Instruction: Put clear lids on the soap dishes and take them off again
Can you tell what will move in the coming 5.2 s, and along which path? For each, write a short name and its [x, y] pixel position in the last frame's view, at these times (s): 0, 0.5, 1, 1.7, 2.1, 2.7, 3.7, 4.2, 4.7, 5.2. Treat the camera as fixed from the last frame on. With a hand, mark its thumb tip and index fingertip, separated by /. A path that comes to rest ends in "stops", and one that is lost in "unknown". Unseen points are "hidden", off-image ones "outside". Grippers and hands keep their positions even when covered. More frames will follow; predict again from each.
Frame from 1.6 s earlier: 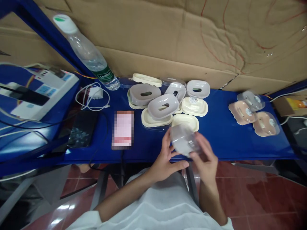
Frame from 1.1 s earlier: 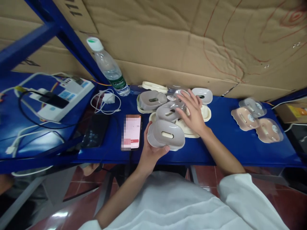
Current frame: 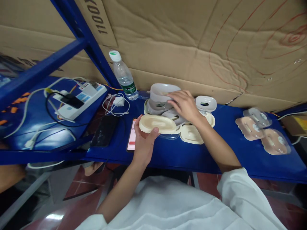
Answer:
grey slotted soap tray: [165, 93] [173, 93] stops
cream soap dish base: [157, 124] [172, 111] [197, 96] [203, 99] stops
clear soap dish lid: [251, 127] [251, 127] [251, 127] [238, 127] [187, 117] [174, 90] stops
pink slotted soap tray: [249, 129] [249, 129] [249, 129] [234, 127] [181, 134] [166, 126] [193, 89] [204, 102] stops
cream soap dish base: hidden hidden hidden hidden [178, 146] [161, 141] [168, 132] [186, 114] [235, 110] [223, 121]
left hand: [157, 126]/[142, 115] [170, 137]/[145, 110] [173, 147]/[170, 138] [191, 155]/[192, 146] [177, 143]/[160, 126] [157, 135]/[150, 120] [166, 140]/[154, 123] [170, 138]/[156, 117] [169, 142]/[168, 135] [175, 148]/[177, 148]
right hand: [168, 100]/[164, 96] [180, 115]/[174, 111] [198, 104]/[198, 97] [231, 135]/[241, 122] [184, 132]/[183, 105] [171, 142]/[165, 135] [197, 100]/[193, 94] [191, 125]/[185, 119] [232, 119]/[233, 115] [238, 113]/[243, 108]

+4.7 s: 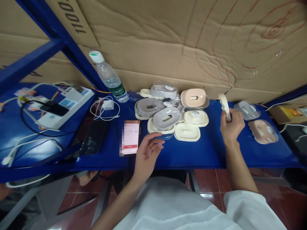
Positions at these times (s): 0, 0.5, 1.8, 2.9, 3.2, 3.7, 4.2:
cream soap dish base: [224, 106] [214, 117] stops
clear soap dish lid: [249, 109] [250, 110] [169, 133] [185, 97] [185, 97] hidden hidden
grey slotted soap tray: [247, 112] [250, 113] [162, 140] [168, 131] [165, 133] [190, 89] [193, 91]
cream soap dish base: hidden hidden [164, 153] [166, 143] [163, 146] [164, 141] [169, 117]
left hand: [161, 143]/[161, 136] [168, 149]/[171, 149] [163, 144]/[159, 127] [166, 142]/[157, 127] [167, 146]/[155, 126] [164, 147]/[154, 129] [169, 144]/[156, 125]
right hand: [223, 114]/[224, 111] [229, 108]/[233, 103] [177, 148]/[176, 125] [180, 144]/[174, 133] [176, 150]/[168, 139] [193, 93]/[190, 88] [181, 125]/[172, 119]

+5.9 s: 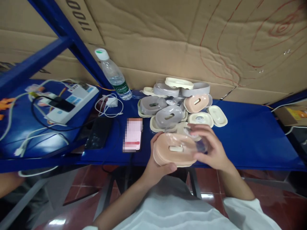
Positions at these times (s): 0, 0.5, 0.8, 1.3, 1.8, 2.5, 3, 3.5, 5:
clear soap dish lid: [188, 142] [168, 109] [170, 114] stops
pink slotted soap tray: [175, 149] [157, 144] [163, 138] [147, 129] [155, 99] [159, 102] stops
cream soap dish base: [174, 164] [159, 157] [159, 154] [149, 146] [146, 141] [157, 140] [151, 82] [138, 89] [141, 89]
cream soap dish base: [188, 131] [188, 131] [188, 131] [188, 131] [188, 131] [188, 131] [188, 131] [188, 131] [187, 138]
left hand: [176, 165]/[162, 132] [159, 156]/[143, 132] [167, 153]/[151, 125] [147, 147]/[133, 127] [140, 149]/[126, 132] [158, 154]/[139, 128] [136, 145]/[130, 136] [132, 147]/[133, 146] [174, 164]/[181, 153]
right hand: [188, 155]/[188, 134] [167, 136]/[162, 119] [172, 158]/[165, 142] [161, 141]/[152, 131] [158, 106]/[150, 104] [161, 154]/[147, 148] [150, 88]/[150, 90] [136, 95]/[133, 88] [186, 149]/[184, 142]

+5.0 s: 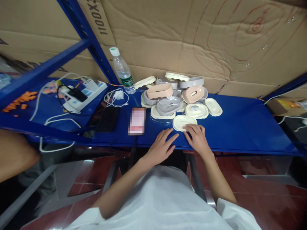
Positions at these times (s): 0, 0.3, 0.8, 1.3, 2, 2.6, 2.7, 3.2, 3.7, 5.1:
pink slotted soap tray: [160, 91] [160, 91] [160, 91] [160, 91] [160, 91] [160, 91] [160, 91] [160, 91] [160, 91] [176, 115]
cream soap dish base: [185, 123] [183, 127] [176, 135] [172, 132] [173, 134] [172, 134] [172, 133] [171, 134] [171, 133] [169, 135]
cream soap dish base: [196, 111] [196, 111] [196, 111] [196, 111] [200, 114] [199, 121] [196, 121] [181, 125] [185, 119] [185, 119]
clear soap dish lid: [195, 108] [195, 108] [195, 108] [195, 108] [203, 113] [217, 120] stops
left hand: [174, 144]/[179, 135] [176, 144]/[179, 138] [170, 143]/[169, 141] [169, 141]/[168, 140] [169, 142]/[169, 141] [168, 142]/[168, 138] [168, 141]/[168, 135] [169, 141]/[169, 134] [166, 142]/[166, 141] [166, 143]/[160, 125]
right hand: [184, 132]/[182, 128] [188, 131]/[188, 122] [189, 129]/[189, 124] [188, 128]/[189, 118] [196, 122]/[206, 112] [204, 125]/[204, 119] [193, 131]/[194, 125] [183, 135]/[181, 131] [180, 117]/[177, 107] [181, 128]/[178, 119]

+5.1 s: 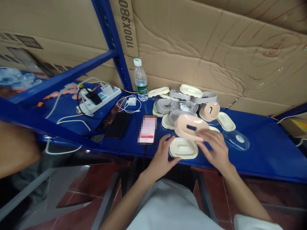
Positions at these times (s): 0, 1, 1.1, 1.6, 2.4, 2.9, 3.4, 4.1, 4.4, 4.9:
pink slotted soap tray: [191, 127] [182, 145] [182, 145] [183, 145] [183, 146] [191, 150] [242, 151] [247, 149] stops
cream soap dish base: [183, 148] [182, 155] [182, 155] hidden hidden hidden hidden hidden hidden hidden
clear soap dish lid: [237, 140] [235, 137] [235, 137] [224, 150] [185, 143] [192, 149] [244, 150] [250, 147] stops
left hand: [177, 157]/[174, 137] [176, 155]/[179, 148] [176, 154]/[178, 148] [177, 155]/[177, 145] [178, 155]/[175, 137] [178, 158]/[177, 139] [177, 156]/[180, 147] [176, 155]/[180, 145] [176, 154]/[179, 146] [177, 155]/[180, 148]
right hand: [197, 141]/[196, 132] [224, 133]/[228, 125] [232, 138]/[241, 132] [223, 159]/[231, 149] [185, 157]/[189, 142] [194, 163]/[197, 149] [236, 156]/[256, 148] [202, 118]/[205, 110] [204, 119]/[206, 113] [221, 114]/[218, 111]

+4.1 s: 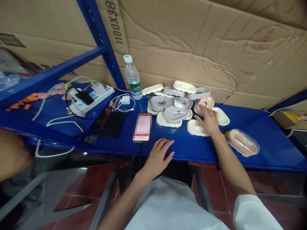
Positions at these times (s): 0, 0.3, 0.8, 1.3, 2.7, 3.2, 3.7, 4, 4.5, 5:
cream soap dish base: hidden hidden [202, 116] [207, 122] stops
pink slotted soap tray: [205, 105] [206, 107] [209, 109] [189, 145] [192, 132] [186, 137] [176, 139] [175, 140] stops
clear soap dish lid: [177, 106] [177, 106] [177, 106] [177, 106] [177, 106] [177, 106] [177, 106] [176, 106] [181, 109] [175, 137]
cream soap dish base: [197, 128] [197, 128] [197, 128] [197, 128] [196, 141] [187, 148] [177, 149] [177, 149] hidden hidden
left hand: [172, 151]/[175, 141] [172, 151]/[175, 142] [173, 151]/[176, 144] [178, 157]/[184, 145] [191, 142]/[196, 137] [179, 149]/[185, 143] [172, 150]/[176, 145] [170, 149]/[172, 143] [169, 150]/[172, 138] [171, 150]/[166, 132]
right hand: [197, 114]/[200, 105] [199, 114]/[201, 109] [215, 109]/[213, 106] [203, 149]/[196, 150] [206, 138]/[203, 128] [193, 149]/[195, 134] [186, 151]/[183, 139] [182, 123]/[182, 107] [187, 124]/[187, 108] [183, 151]/[180, 137]

